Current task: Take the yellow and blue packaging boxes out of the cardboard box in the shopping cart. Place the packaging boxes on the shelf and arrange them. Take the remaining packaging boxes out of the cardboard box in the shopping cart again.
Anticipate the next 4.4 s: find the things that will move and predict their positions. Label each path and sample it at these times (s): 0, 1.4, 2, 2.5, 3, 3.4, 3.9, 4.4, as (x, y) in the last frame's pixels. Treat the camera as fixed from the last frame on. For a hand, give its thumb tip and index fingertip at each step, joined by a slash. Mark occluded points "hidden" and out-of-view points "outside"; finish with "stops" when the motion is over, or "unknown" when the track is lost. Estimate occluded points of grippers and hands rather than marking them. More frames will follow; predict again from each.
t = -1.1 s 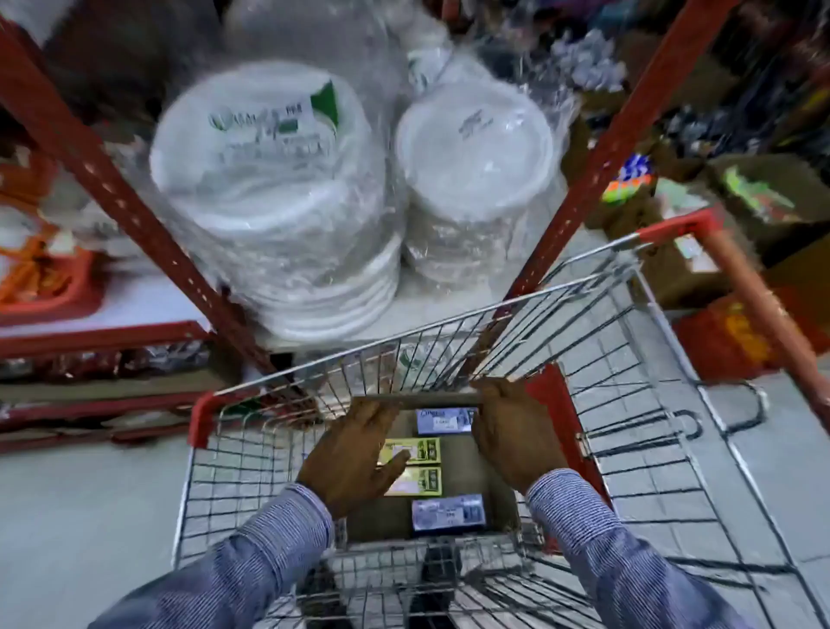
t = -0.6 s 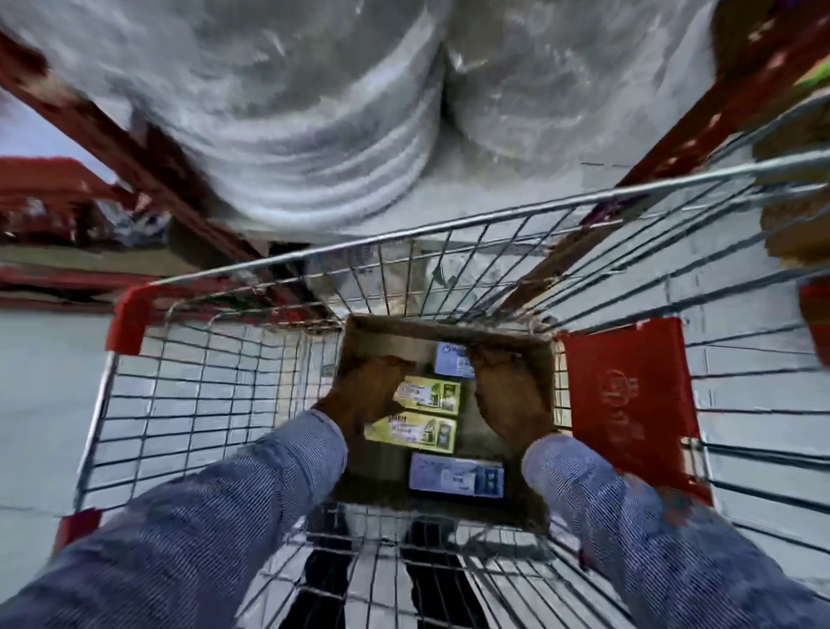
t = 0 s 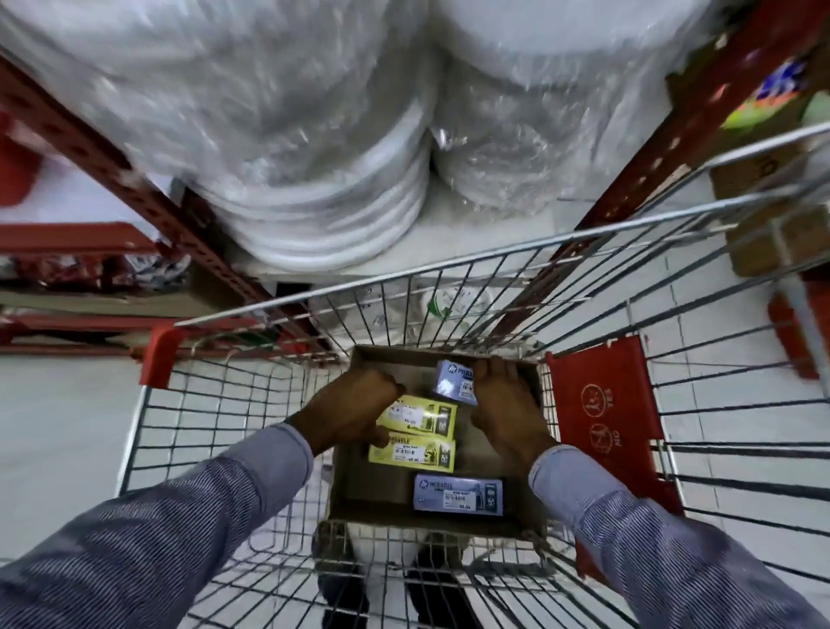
yellow packaging box: (411, 451) (411, 451) (411, 451) (411, 451) (411, 451) (411, 451) (419, 451) (394, 384)
blue packaging box: (458, 494) (458, 494) (458, 494) (458, 494) (458, 494) (458, 494) (451, 494) (481, 446)

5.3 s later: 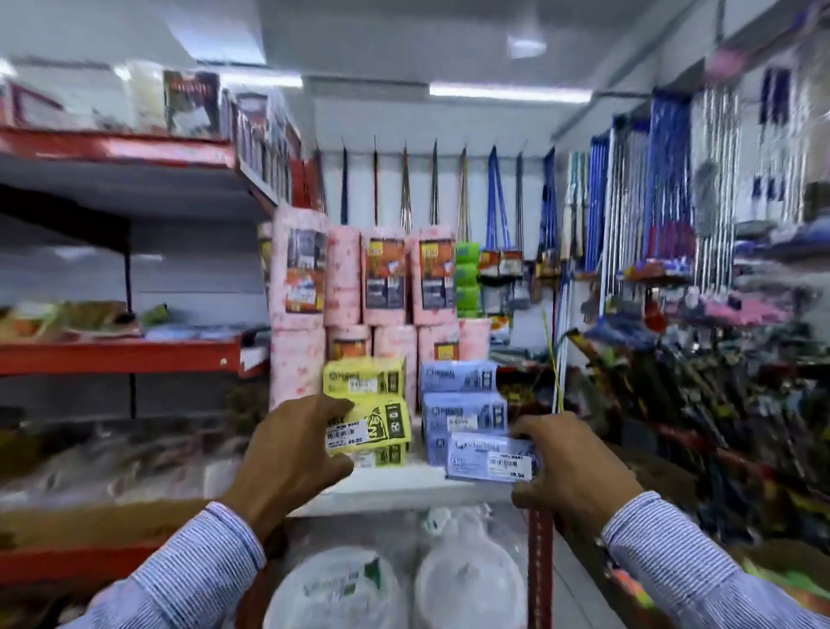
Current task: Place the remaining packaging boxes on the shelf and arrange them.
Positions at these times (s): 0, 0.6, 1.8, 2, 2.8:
yellow packaging box: (372, 405) (372, 405) (360, 414) stops
yellow packaging box: (363, 425) (368, 382) stops
blue packaging box: (494, 459) (465, 379) stops
left hand: (348, 466)/(351, 405) (351, 404)/(361, 366) (342, 428)/(339, 386) (342, 427)/(337, 386) (450, 414)/(449, 374)
right hand: (514, 499)/(516, 453) (474, 398)/(472, 363) (371, 426)/(369, 380) (370, 425)/(368, 380) (475, 408)/(487, 368)

